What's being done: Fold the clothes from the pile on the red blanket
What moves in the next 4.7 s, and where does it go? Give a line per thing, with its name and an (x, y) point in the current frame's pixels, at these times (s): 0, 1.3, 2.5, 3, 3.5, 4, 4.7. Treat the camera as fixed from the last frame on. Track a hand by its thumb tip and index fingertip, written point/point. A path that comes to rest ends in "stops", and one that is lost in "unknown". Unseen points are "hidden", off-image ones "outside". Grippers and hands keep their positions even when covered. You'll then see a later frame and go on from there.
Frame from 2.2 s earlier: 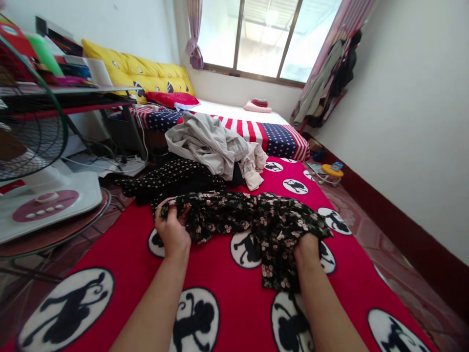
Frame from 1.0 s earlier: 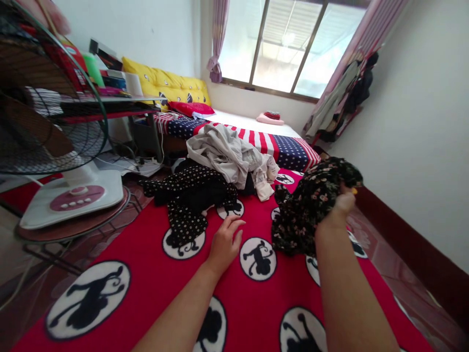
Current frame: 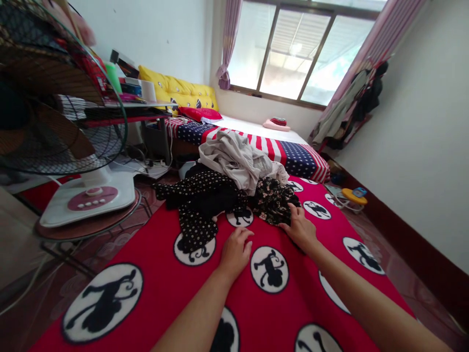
black floral garment: (275, 200) (274, 188) (286, 190) stops
light gray-green shirt: (234, 158) (234, 158) (234, 158) (232, 161) (293, 201) (263, 231) (264, 232)
pale pink garment: (278, 173) (278, 173) (273, 162) (279, 170) stops
left hand: (249, 242)/(256, 237) (251, 243)/(258, 244) (250, 242)/(258, 242) (250, 242)/(258, 240) (222, 224)/(217, 211) (242, 237)/(234, 221) (241, 241)/(232, 224)
right hand: (282, 221)/(287, 208) (257, 190)/(253, 188) (269, 159)/(270, 161) (235, 155)/(235, 152) (346, 222)/(345, 210) (284, 268)/(279, 254) (283, 273)/(280, 257)

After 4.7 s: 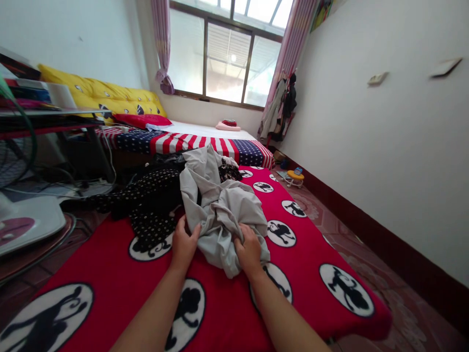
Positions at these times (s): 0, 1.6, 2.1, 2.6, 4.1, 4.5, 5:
light gray-green shirt: (220, 212) (197, 222) (198, 231) (222, 253) (230, 236) (238, 252) (235, 250)
left hand: (199, 223)/(189, 214) (85, 231)/(70, 229) (145, 230)/(148, 220) (185, 278)/(169, 305) (167, 233)/(175, 214) (185, 226)/(189, 223) (149, 229)/(153, 226)
right hand: (238, 237)/(234, 226) (230, 251)/(223, 251) (240, 213)/(238, 213) (270, 243)/(269, 240) (298, 203)/(299, 197) (251, 231)/(248, 226) (249, 234)/(246, 232)

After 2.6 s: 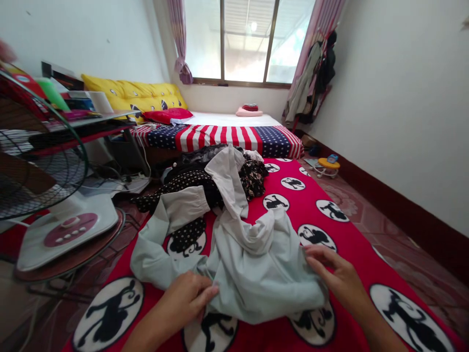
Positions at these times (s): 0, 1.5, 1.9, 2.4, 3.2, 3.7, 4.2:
light gray-green shirt: (253, 262) (264, 251) (269, 258) (265, 257) stops
black polka-dot garment: (183, 186) (183, 186) (183, 186) (183, 186) (184, 193) (183, 190) (194, 190)
left hand: (218, 287)/(206, 311) (200, 251)/(206, 231) (216, 238)/(219, 232) (183, 232)/(185, 227) (189, 237)/(194, 228) (194, 219)/(193, 214) (229, 230)/(233, 218)
right hand: (307, 258)/(305, 252) (347, 215)/(347, 206) (283, 239)/(279, 232) (280, 242)/(276, 238) stops

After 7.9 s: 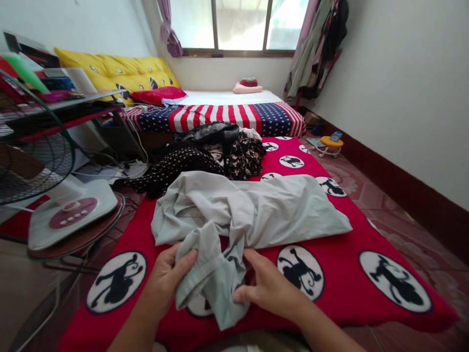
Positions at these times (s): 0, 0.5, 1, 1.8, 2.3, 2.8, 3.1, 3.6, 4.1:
light gray-green shirt: (238, 217) (242, 220) (247, 214) (251, 219) (263, 236) (291, 247) (287, 250) (263, 261) (240, 216)
left hand: (198, 254)/(205, 254) (170, 235)/(180, 228) (206, 238)/(211, 219) (251, 241)/(250, 246) (259, 236)/(263, 241) (302, 201)/(298, 177) (294, 206)/(299, 198) (199, 236)/(197, 234) (188, 243)/(189, 234)
right hand: (234, 300)/(235, 266) (318, 223)/(314, 219) (281, 244)/(281, 219) (298, 235)/(303, 212) (297, 268)/(283, 261) (361, 268)/(359, 256) (344, 278)/(340, 253) (336, 253)/(324, 248) (266, 242)/(264, 235)

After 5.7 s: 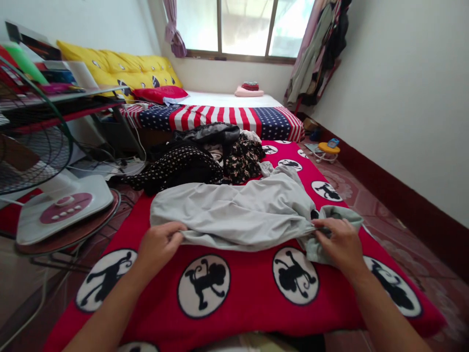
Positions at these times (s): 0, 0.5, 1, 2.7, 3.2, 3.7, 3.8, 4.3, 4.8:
light gray-green shirt: (238, 215) (232, 218) (235, 241) hidden (255, 268) (234, 235) (237, 236) (240, 233) (238, 230)
left hand: (176, 233)/(181, 235) (80, 235)/(99, 229) (146, 288)/(163, 282) unknown
right hand: (314, 228)/(312, 222) (301, 246)/(292, 227) (371, 263)/(358, 254) unknown

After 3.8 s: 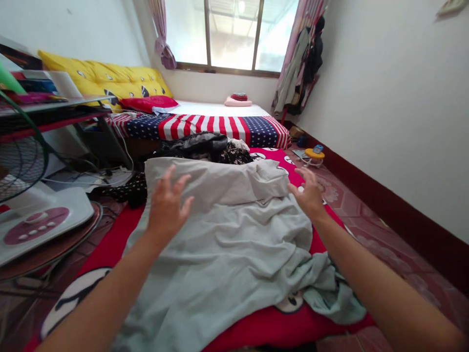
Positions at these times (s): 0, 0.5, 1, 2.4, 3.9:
light gray-green shirt: (224, 244) (228, 242) (225, 239) (213, 255) (207, 236)
left hand: (194, 197)/(190, 179) (212, 263)/(218, 249) (214, 295)/(218, 305) (157, 212)/(145, 190) (183, 174)/(168, 158)
right hand: (289, 183)/(293, 170) (308, 213)/(311, 206) (314, 208)/(316, 210) (277, 202)/(277, 194) (275, 169)/(277, 165)

